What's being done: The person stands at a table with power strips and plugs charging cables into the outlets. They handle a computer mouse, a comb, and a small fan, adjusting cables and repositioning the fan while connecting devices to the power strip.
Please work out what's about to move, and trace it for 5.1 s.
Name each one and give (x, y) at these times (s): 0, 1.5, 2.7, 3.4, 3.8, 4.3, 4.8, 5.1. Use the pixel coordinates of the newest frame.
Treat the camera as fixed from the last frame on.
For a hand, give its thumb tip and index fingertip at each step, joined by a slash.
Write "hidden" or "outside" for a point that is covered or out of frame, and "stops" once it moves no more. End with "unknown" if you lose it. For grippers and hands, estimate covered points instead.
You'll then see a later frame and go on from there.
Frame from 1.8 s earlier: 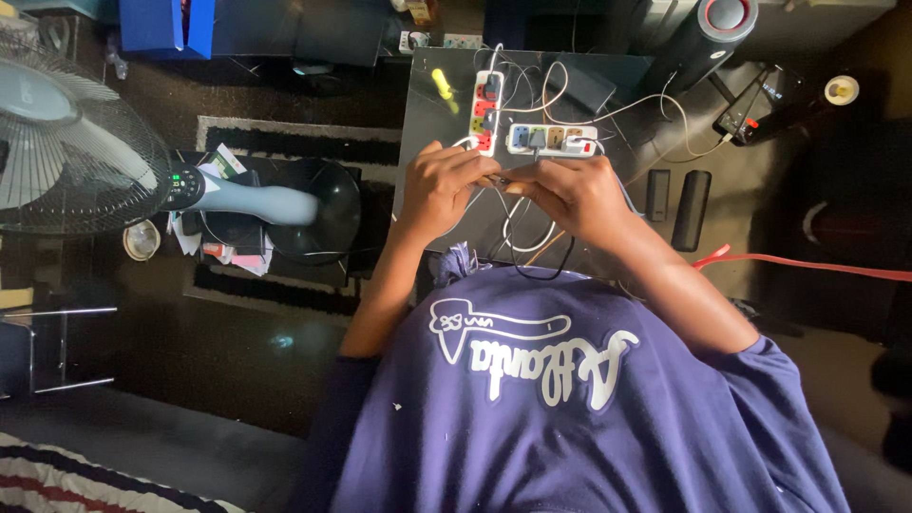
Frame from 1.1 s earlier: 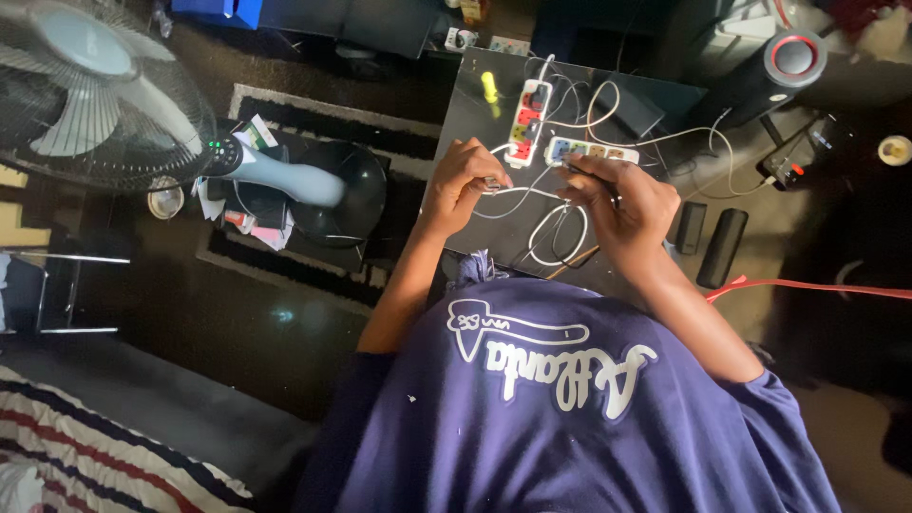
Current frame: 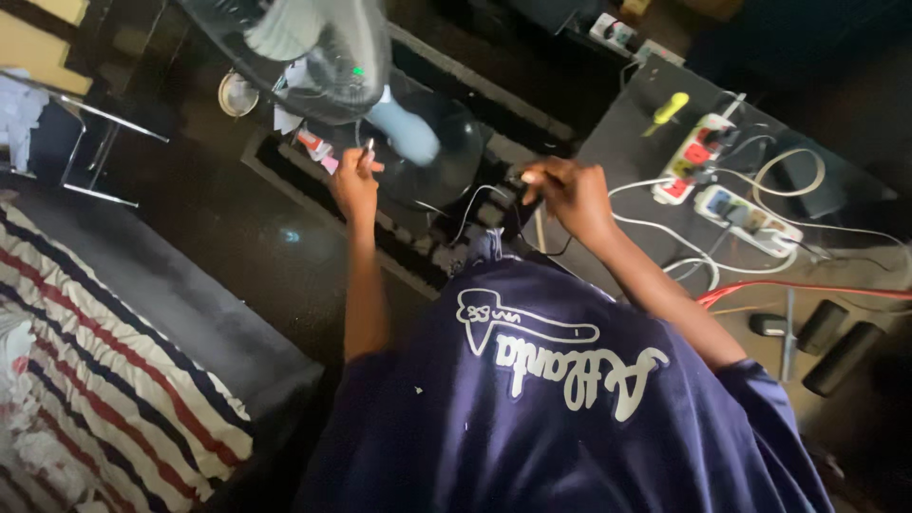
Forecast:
thin white charging cable: (463, 221) (454, 172) (424, 184) (422, 186) (403, 167) stops
left hand: (369, 154)/(367, 153) (405, 155)/(413, 144) (331, 185)/(328, 168) (333, 183)/(327, 165) (329, 183)/(324, 164) (331, 183)/(326, 164) stops
right hand: (528, 175)/(520, 168) (425, 157)/(425, 153) (441, 71)/(428, 62) (439, 88)/(427, 71) (425, 70)/(425, 66) (423, 66)/(424, 66) (439, 60)/(441, 63) (440, 69)/(429, 62)

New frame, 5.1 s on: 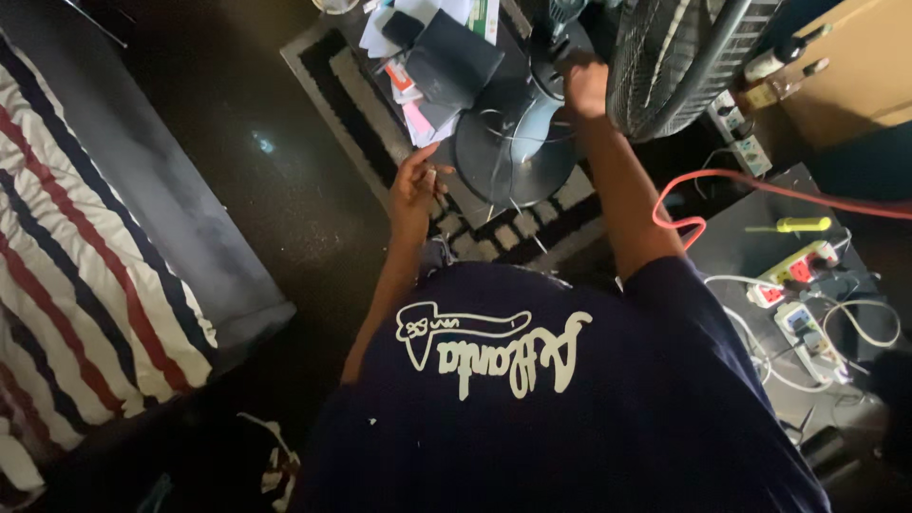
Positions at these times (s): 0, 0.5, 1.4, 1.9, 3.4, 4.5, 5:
thin white charging cable: (497, 174) (496, 175) (492, 175) (492, 171) (489, 170) (520, 137) (519, 140)
left hand: (433, 172)/(433, 149) (432, 175)/(436, 150) (434, 173)/(437, 151) (433, 177)/(436, 155) (427, 168)/(432, 147) (530, 82)/(547, 45) (523, 88)/(559, 59)
right hand: (567, 82)/(558, 67) (564, 72)/(560, 65) (560, 76)/(562, 76) (563, 68)/(568, 66) (551, 69)/(564, 69) (559, 66)/(567, 67) (560, 65)/(567, 67)

